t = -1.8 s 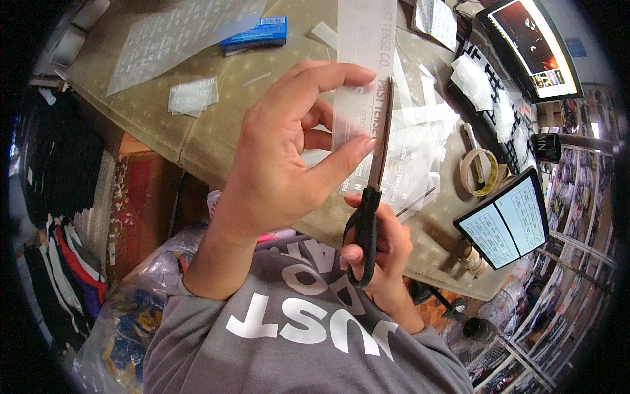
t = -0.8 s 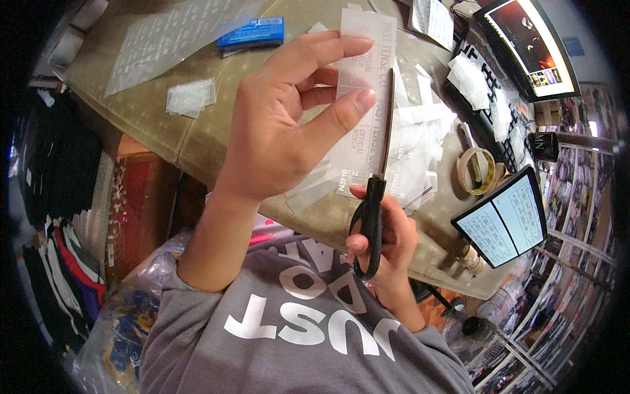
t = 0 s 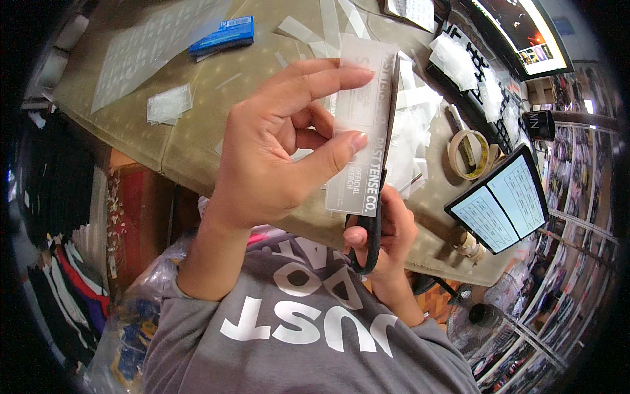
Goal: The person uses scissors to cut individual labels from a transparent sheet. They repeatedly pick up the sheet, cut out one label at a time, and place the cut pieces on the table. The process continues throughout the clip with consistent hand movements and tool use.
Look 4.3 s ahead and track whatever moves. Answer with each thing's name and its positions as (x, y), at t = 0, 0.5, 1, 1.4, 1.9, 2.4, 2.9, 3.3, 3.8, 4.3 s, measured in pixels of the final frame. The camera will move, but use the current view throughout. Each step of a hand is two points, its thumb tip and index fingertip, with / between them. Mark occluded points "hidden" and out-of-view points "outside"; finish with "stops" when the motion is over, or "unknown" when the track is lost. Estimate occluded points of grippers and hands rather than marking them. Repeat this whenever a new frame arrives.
black-handled scissors: (380, 172) (395, 179) (372, 210) (367, 205) (402, 178) (320, 221) (276, 182) (282, 177) (286, 175) (288, 168)
translucent size S label strip: (360, 128) (329, 162) (285, 194) (276, 189) (283, 122) (245, 74) (247, 107) (226, 114) (225, 114) (192, 107)
left hand: (354, 144)/(360, 74) (313, 169)/(350, 115) (266, 190)/(332, 160) (259, 190)/(332, 158) (284, 138)/(290, 70) (241, 97)/(229, 86) (241, 131)/(229, 125) (253, 132)/(239, 130) (255, 132)/(242, 130) (226, 130)/(212, 115)
right hand: (335, 237)/(359, 176) (368, 242)/(369, 189) (373, 279)/(356, 219) (356, 274)/(353, 216) (386, 237)/(380, 190) (328, 293)/(307, 233) (254, 254)/(267, 193) (262, 245)/(273, 187) (259, 242)/(274, 187) (261, 223)/(277, 185)

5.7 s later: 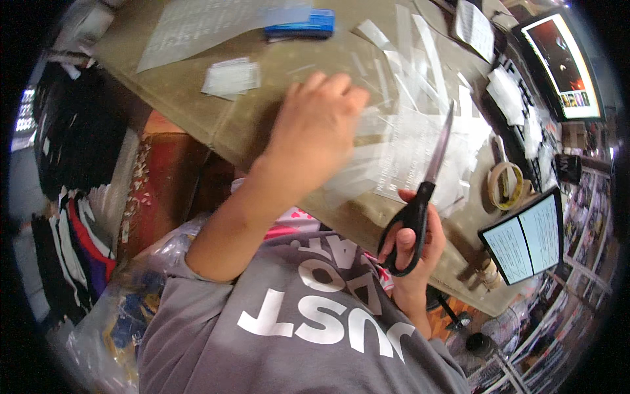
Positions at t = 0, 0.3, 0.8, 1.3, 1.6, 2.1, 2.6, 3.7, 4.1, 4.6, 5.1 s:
black-handled scissors: (427, 186) (432, 188) (427, 185) (420, 185) (404, 180) (408, 172) (403, 178) (396, 169) (459, 176) (489, 200) (492, 207)
small translucent size S label: hidden hidden (363, 71) (386, 81) (371, 93) (373, 98) (382, 89) (378, 91) (217, 69) (236, 76) (239, 76)
left hand: (348, 120)/(355, 101) (361, 131)/(371, 106) (355, 114)/(359, 96) (365, 87)/(383, 59) (366, 89)/(354, 49) (365, 100)/(359, 90) (393, 115)/(364, 103) (396, 116)/(368, 101) (201, 65)/(199, 28) (228, 95)/(238, 53) (258, 94)/(257, 55)
right hand: (402, 232)/(402, 194) (407, 232)/(407, 194) (399, 228)/(404, 191) (389, 231)/(397, 191) (382, 243)/(382, 188) (400, 233)/(380, 179) (370, 241)/(376, 180) (341, 229)/(370, 176) (435, 217)/(431, 181) (471, 234)/(464, 197) (471, 238)/(465, 203)

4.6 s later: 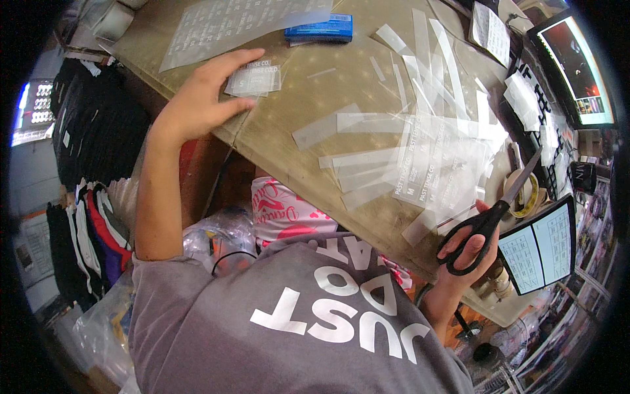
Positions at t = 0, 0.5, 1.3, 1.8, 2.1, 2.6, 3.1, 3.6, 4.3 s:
black-handled scissors: (502, 206) (504, 212) (497, 222) (486, 222) (417, 233) (436, 207) (441, 207) (436, 206) (452, 201)
translucent sheet of size M labels: (438, 163) (438, 163) (450, 148) (370, 72) (389, 77) (415, 88) (417, 92) (418, 93) (437, 112)
left hand: (249, 97)/(258, 56) (278, 96)/(276, 59) (417, 171)/(444, 121) (355, 98)/(352, 70) (391, 124)/(379, 65) (440, 168)/(402, 80) (443, 169)/(405, 80) (443, 171)/(406, 81) (449, 192)/(425, 106)
right hand: (482, 239)/(478, 202) (483, 243)/(479, 208) (473, 246)/(477, 219) (456, 267)/(476, 219) (415, 291)/(402, 224) (412, 268)/(420, 192) (405, 267)/(425, 193) (386, 256)/(424, 198) (405, 252)/(434, 198)

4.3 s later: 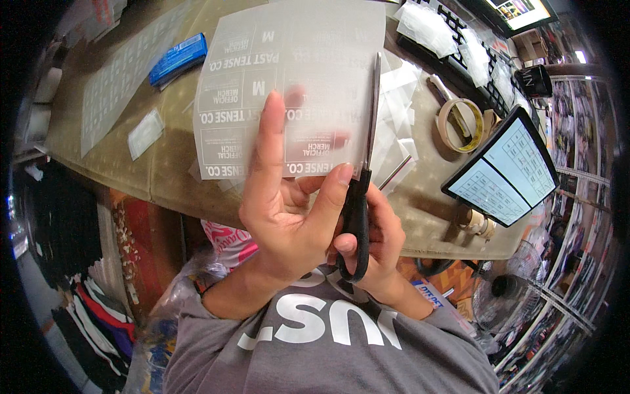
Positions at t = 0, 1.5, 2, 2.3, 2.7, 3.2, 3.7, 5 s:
black-handled scissors: (364, 172) (395, 206) (349, 224) (347, 224) (350, 224) (351, 227) (356, 212) (418, 168)
translucent sheet of size M labels: (289, 91) (264, 110) (264, 121) (266, 131) (267, 135) (266, 135) (276, 145) (309, 159)
left hand: (342, 170)/(270, 93) (260, 139)/(255, 113) (256, 165)/(240, 100) (259, 182)/(240, 108) (265, 191)/(239, 110) (262, 190)/(237, 107) (273, 207)/(250, 115) (292, 195)/(290, 133)
right hand: (325, 248)/(347, 175) (390, 262)/(376, 206) (348, 283)/(335, 229) (341, 289)/(332, 226) (339, 292)/(333, 225) (332, 294)/(335, 230) (338, 283)/(341, 212) (394, 217)/(401, 172)

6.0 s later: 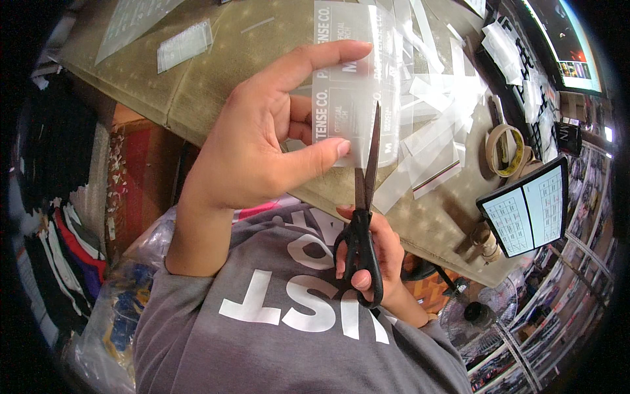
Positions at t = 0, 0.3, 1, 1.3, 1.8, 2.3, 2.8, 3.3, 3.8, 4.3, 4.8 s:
black-handled scissors: (362, 209) (365, 207) (365, 205) (368, 199) (373, 188) (380, 177) (385, 170) (452, 154) (505, 112) (483, 99) (413, 160)
translucent sheet of size M labels: (362, 87) (375, 88) (379, 80) (383, 80) (387, 82) (404, 99) (407, 113) (367, 150) stops
translucent size M label strip: hidden hidden hidden hidden hidden hidden hidden (346, 145) (367, 121) (356, 84) (327, 54)
left hand: (341, 150)/(355, 53) (346, 153)/(356, 55) (345, 154)/(359, 54) (346, 160)/(362, 59) (347, 163)/(364, 63) (349, 174)/(370, 78) (349, 184)/(373, 90) (310, 185)/(365, 138) (289, 208)/(342, 113) (398, 137)/(422, 68) (407, 82)/(406, 11)
right hand: (347, 282)/(346, 203) (343, 281)/(345, 203) (329, 276)/(345, 207) (345, 274)/(349, 198) (344, 261)/(353, 191) (345, 246)/(360, 179) (349, 240)/(364, 175) (396, 207)/(418, 152) (438, 130)/(470, 99) (424, 132)/(445, 91) (382, 243)/(387, 157)

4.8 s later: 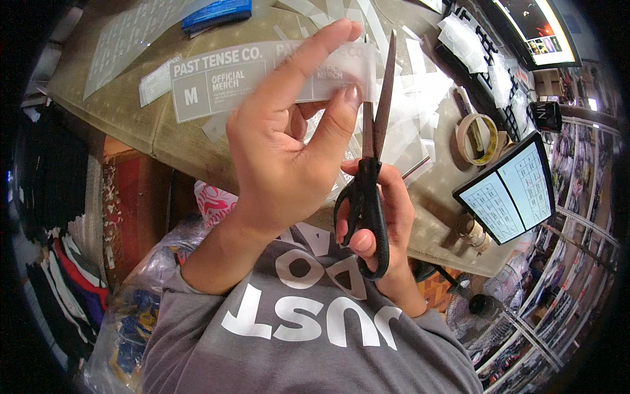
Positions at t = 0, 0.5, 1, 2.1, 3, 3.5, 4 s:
black-handled scissors: (371, 161) (366, 152) (367, 149) (332, 187) (311, 155) (334, 154) (315, 171)
translucent size M label strip: (273, 79) (266, 88) (271, 80) (290, 65) (256, 81) (224, 79) (254, 85)
left hand: (348, 90)/(339, 25) (337, 93)/(334, 27) (344, 92)/(340, 29) (277, 83)/(243, 32) (269, 95)/(232, 46) (234, 93)/(206, 59) (257, 94)/(243, 67)
right hand: (346, 241)/(350, 162) (330, 232)/(349, 152) (324, 223)/(351, 150) (308, 267)/(315, 188) (276, 226)/(300, 163) (304, 221)/(320, 165) (295, 249)/(303, 180)

